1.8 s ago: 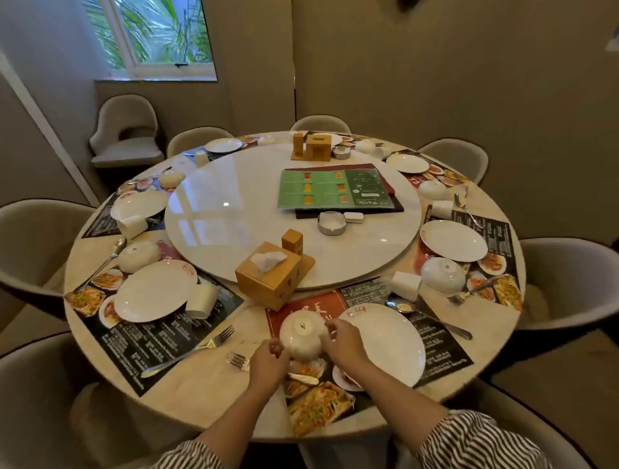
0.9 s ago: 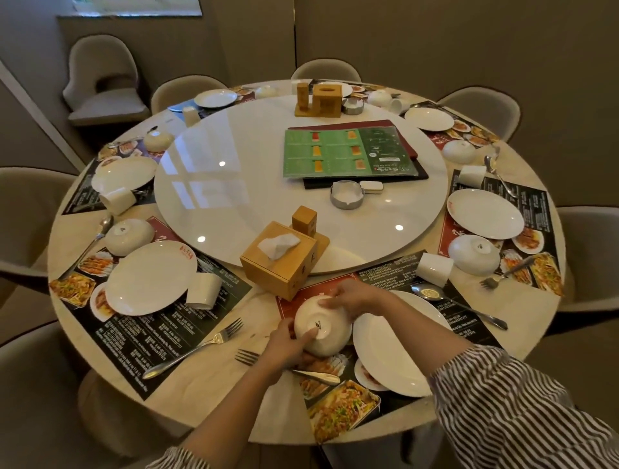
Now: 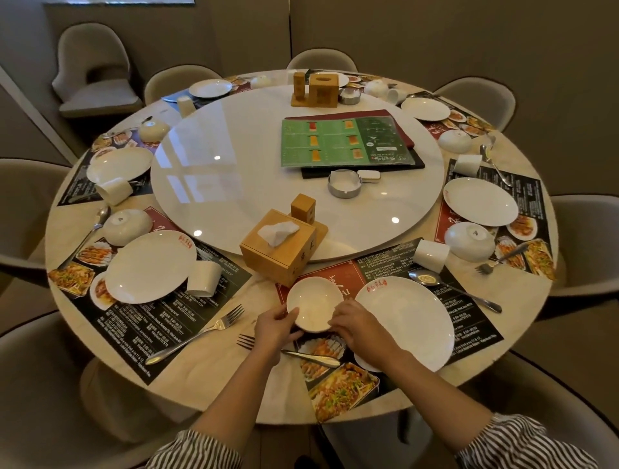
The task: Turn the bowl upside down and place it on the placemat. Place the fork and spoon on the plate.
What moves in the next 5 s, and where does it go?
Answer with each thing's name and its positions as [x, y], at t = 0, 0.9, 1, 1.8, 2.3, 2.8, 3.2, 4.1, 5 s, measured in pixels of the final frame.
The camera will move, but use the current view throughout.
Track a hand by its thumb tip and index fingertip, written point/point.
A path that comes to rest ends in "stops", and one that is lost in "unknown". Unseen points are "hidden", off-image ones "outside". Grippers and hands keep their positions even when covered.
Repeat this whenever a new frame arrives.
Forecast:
metal fork: [287, 352] [287, 353] [283, 353] [397, 357] [399, 349] [403, 353] [407, 354] stops
metal spoon: [455, 289] [455, 289] [455, 289] [455, 289] [445, 287] [463, 295] [425, 336] [429, 340] [429, 340]
left hand: [296, 309]/[289, 304] [298, 357]/[301, 365] [298, 358]/[299, 364] [410, 363]/[402, 360] [415, 353]/[401, 348] [416, 354]/[396, 344] [419, 356]/[399, 343] [413, 351]/[395, 341] [368, 372]/[335, 363]
right hand: [331, 327]/[326, 321] [316, 370]/[317, 358] [314, 375]/[317, 366] [470, 327]/[465, 328] [468, 300]/[462, 294] [484, 310]/[476, 308] [433, 342]/[436, 345] [441, 330]/[447, 318] [424, 248]/[436, 229]

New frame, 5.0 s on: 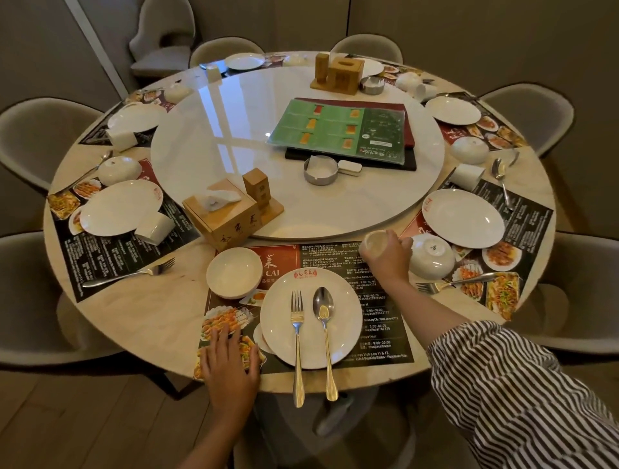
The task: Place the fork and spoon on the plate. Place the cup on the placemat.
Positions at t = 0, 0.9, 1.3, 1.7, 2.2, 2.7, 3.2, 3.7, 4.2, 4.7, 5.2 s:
metal fork: [455, 283] [455, 283] [455, 283] [455, 283] [455, 283] [455, 283] [455, 283] [475, 276] [507, 260] [514, 221] [520, 205]
left hand: [254, 348]/[237, 333] [255, 355]/[238, 332] [275, 367]/[258, 332] [343, 382]/[327, 347] [484, 387]/[464, 361] [541, 349]/[535, 344] [463, 280]/[467, 292] [467, 270]/[481, 282] [487, 261]/[476, 265] [491, 228]/[478, 233] [491, 223]/[480, 228]
right hand: [360, 247]/[384, 232] [365, 311]/[384, 279] [366, 356]/[385, 323] [423, 417]/[440, 383] [569, 413]/[573, 378] outside/[610, 333] [572, 273]/[562, 272] [528, 249]/[520, 250] [535, 231]/[527, 235] [517, 197]/[513, 202] [503, 188]/[505, 187]

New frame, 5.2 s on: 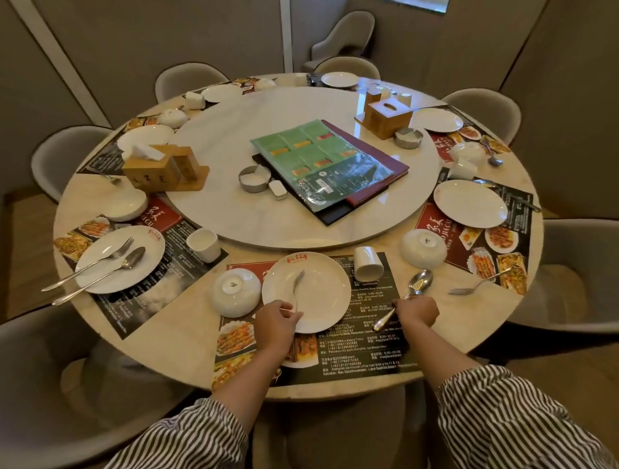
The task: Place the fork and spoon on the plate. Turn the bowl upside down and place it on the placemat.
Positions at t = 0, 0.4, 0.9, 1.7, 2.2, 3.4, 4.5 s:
metal fork: [294, 298] [295, 309] [294, 311] [298, 348] stops
metal spoon: [404, 299] [372, 284] [317, 307] [327, 333] stops
white plate with red logo: [307, 292] [307, 292] [307, 292] [309, 302] [318, 328] stops
small white bowl: [235, 292] [235, 292] [235, 292] [235, 292] [235, 292] [237, 292] [238, 272]
left hand: [301, 308]/[292, 306] [299, 309]/[291, 305] [298, 316]/[289, 312] [281, 326]/[267, 305] [291, 357]/[271, 330] [229, 285]/[209, 288] [216, 275]/[219, 269]
right hand: [395, 302]/[404, 306] [368, 288]/[369, 284] [314, 309]/[316, 310] [340, 321]/[347, 318] [345, 353]/[358, 347] [242, 282]/[258, 276] [243, 287]/[243, 286]

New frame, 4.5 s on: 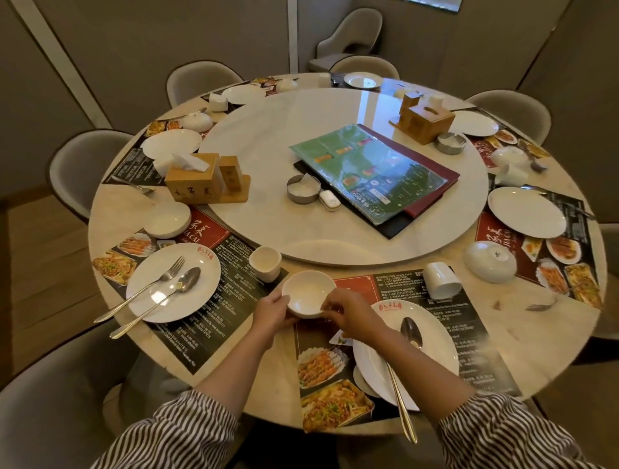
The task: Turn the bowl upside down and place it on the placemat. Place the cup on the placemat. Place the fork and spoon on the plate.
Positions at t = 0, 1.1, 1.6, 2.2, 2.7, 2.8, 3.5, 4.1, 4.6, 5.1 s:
small white cup: [442, 280] [442, 277] [447, 268] stops
left hand: [288, 298]/[285, 290] [329, 359]/[310, 339] [332, 360]/[310, 340] [341, 375]/[323, 353] [392, 413]/[374, 384] [405, 421]/[389, 388] outside/[588, 451] outside [611, 319]/outside [565, 280]/[565, 291]
right hand: [323, 313]/[322, 310] [428, 286]/[459, 274] [434, 267]/[464, 263] [454, 316]/[478, 295] [490, 378]/[500, 340] [504, 387]/[517, 346] outside outside outside [606, 264]/[598, 265]

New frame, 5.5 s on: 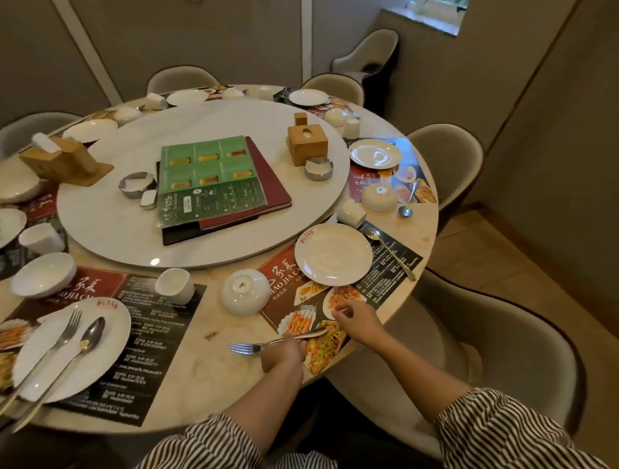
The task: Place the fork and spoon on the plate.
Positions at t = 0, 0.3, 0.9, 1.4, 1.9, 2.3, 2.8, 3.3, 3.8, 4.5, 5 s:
metal fork: [277, 341] [302, 331] [333, 293] [348, 279] [351, 273] [351, 268] [354, 303] stops
metal spoon: [389, 252] [389, 252] [389, 252] [385, 243] [390, 242] [352, 245] [349, 250] [353, 271] stops
white plate with red logo: [334, 254] [334, 254] [334, 254] [334, 254] [334, 254] [334, 254] [334, 254] [336, 258] [337, 280] [345, 279] [345, 279]
left hand: [290, 331]/[298, 340] [299, 325]/[307, 332] [335, 293]/[341, 296] [348, 284]/[346, 290] [350, 277]/[347, 286] [349, 276]/[345, 282] [339, 271]/[340, 280] [336, 284]/[335, 288] [338, 310]/[331, 313] [313, 322]/[313, 322] [237, 313]/[229, 321]
right hand: [333, 312]/[336, 310] [350, 308]/[350, 307] [367, 266]/[375, 266] [387, 250]/[388, 244] [396, 249]/[393, 256] [361, 248]/[356, 250] [357, 256]/[354, 256] [370, 256]/[370, 251] [373, 285]/[373, 278] [380, 274]/[385, 269] [286, 274]/[287, 276]

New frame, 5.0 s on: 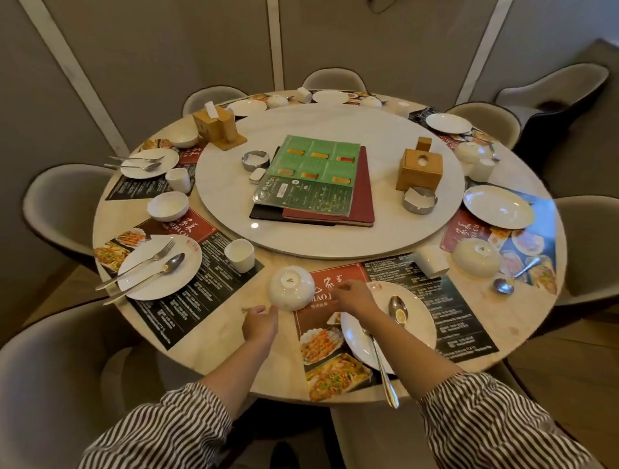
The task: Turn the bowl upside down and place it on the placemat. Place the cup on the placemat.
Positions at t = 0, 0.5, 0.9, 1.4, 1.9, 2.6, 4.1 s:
small white bowl: [291, 287] [293, 288] [294, 286] [289, 274] [295, 279] stops
left hand: [274, 305]/[266, 309] [286, 279]/[273, 289] [283, 281]/[273, 286] [264, 262]/[276, 282] [277, 285]/[277, 287] [316, 325]/[308, 317] [339, 346]/[322, 327]
right hand: [331, 292]/[332, 295] [308, 275]/[315, 285] [302, 270]/[314, 282] [292, 270]/[293, 269] [310, 295]/[306, 292] [375, 315]/[369, 304] [419, 259]/[439, 247]

